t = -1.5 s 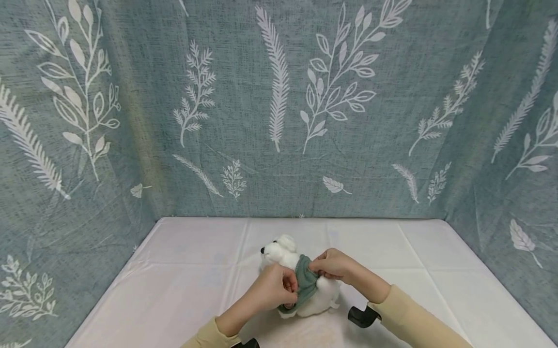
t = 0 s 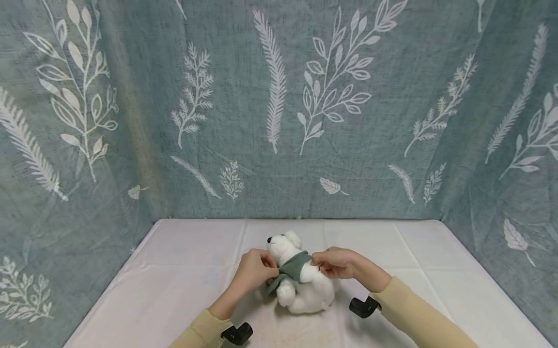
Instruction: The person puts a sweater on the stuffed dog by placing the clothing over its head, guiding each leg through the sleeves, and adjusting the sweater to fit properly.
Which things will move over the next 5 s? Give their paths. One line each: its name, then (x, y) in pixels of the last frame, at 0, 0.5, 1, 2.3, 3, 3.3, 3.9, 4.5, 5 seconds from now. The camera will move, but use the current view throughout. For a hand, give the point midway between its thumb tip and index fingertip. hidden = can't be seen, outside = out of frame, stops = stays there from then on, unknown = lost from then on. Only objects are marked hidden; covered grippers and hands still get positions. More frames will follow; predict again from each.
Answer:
left hand: (265, 269) (286, 270) (292, 268) (283, 253) (284, 244) (276, 246) (275, 254) (263, 260) (273, 275)
right hand: (301, 263) (298, 262) (296, 264) (301, 265) (299, 272) (298, 271) (297, 268) (296, 266) (292, 252)

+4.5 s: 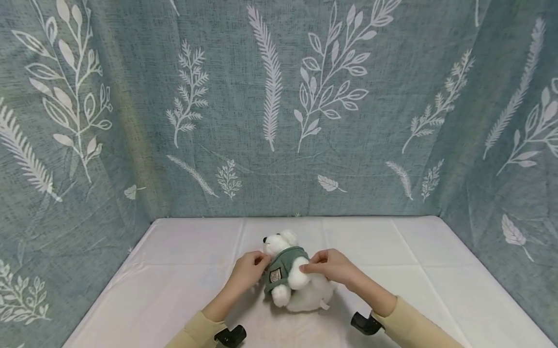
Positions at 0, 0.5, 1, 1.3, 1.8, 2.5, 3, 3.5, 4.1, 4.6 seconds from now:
white stuffed dog: (299, 274) (298, 271) (299, 270) (295, 264) (288, 274) (292, 277) (296, 279) (300, 281) (301, 282) (303, 286)
green dog sweater: (284, 267) (287, 264) (289, 261) (290, 252) (295, 264) (296, 265) (294, 262) (295, 265) (298, 267) (298, 269)
left hand: (261, 259) (271, 273) (274, 271) (269, 258) (274, 250) (269, 255) (276, 261) (278, 270) (277, 270) (277, 261)
right hand: (294, 264) (290, 251) (292, 250) (295, 250) (292, 278) (301, 266) (296, 262) (294, 258) (298, 244) (298, 263)

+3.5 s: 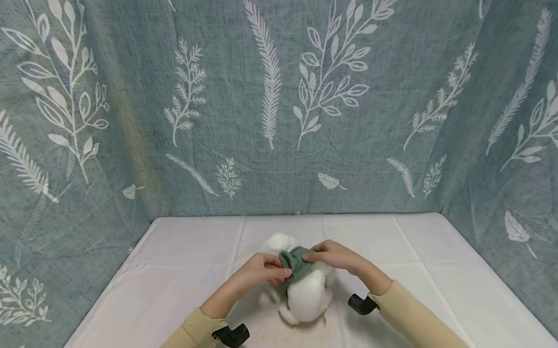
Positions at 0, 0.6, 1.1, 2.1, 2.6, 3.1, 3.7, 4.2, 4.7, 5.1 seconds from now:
green dog sweater: (296, 264) (299, 266) (299, 268) (303, 266) (301, 267) (305, 268) (304, 270) stops
left hand: (279, 269) (277, 270) (278, 261) (281, 259) (275, 255) (290, 268) (290, 262) (291, 265) stops
right hand: (294, 257) (298, 243) (299, 262) (304, 248) (303, 259) (299, 265) (297, 265) (294, 263) (304, 269) (313, 278)

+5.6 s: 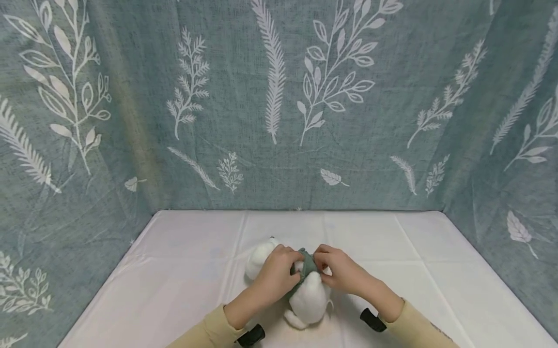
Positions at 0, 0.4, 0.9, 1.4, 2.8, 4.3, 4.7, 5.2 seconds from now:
white stuffed dog: (299, 285) (299, 286) (297, 285) (296, 286) (296, 287) (299, 241) (298, 242) (294, 253)
green dog sweater: (306, 267) (308, 268) (294, 281) (294, 282) (292, 278) (302, 257) (302, 261) (304, 271)
left hand: (290, 263) (294, 265) (286, 258) (288, 259) (267, 273) (278, 245) (278, 245) (273, 257)
right hand: (307, 269) (300, 266) (308, 275) (304, 277) (295, 264) (304, 248) (306, 253) (306, 262)

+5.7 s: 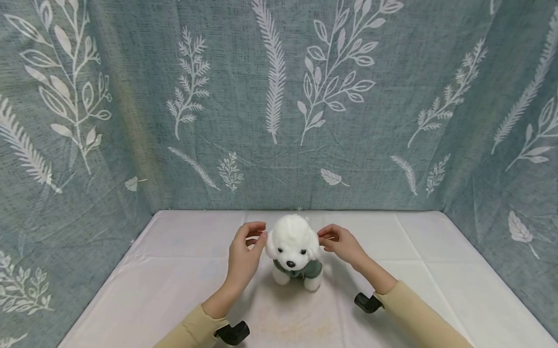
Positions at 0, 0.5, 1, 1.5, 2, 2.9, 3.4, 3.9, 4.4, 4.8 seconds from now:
left hand: (256, 227) (284, 235) (274, 230) (263, 219) (279, 225) (279, 228) stops
right hand: (305, 235) (291, 225) (297, 230) (306, 240) (301, 266) (314, 276) (314, 271) (312, 252) (315, 249) (304, 241)

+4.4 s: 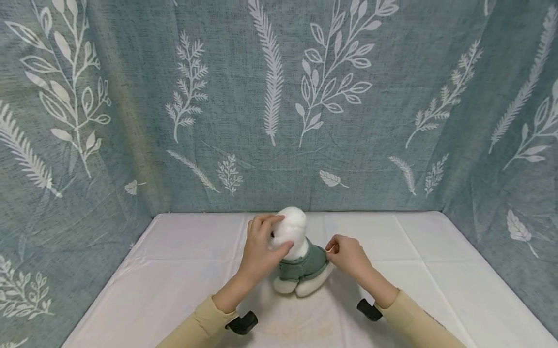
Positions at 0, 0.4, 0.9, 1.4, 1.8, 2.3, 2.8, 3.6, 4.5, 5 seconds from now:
white stuffed dog: (298, 254) (298, 256) (299, 257) (300, 260) (298, 260) (295, 258) (290, 256) (287, 255) (297, 251) (302, 251)
green dog sweater: (304, 265) (304, 266) (304, 267) (304, 269) (304, 269) (301, 271) (289, 277) (286, 279) (306, 269) (306, 269)
left hand: (278, 229) (278, 231) (278, 234) (276, 238) (275, 238) (260, 213) (267, 217) (263, 221) (268, 231) (272, 238)
right hand: (315, 250) (303, 243) (305, 247) (297, 246) (299, 247) (294, 235) (279, 241) (274, 242) (299, 238) (304, 237)

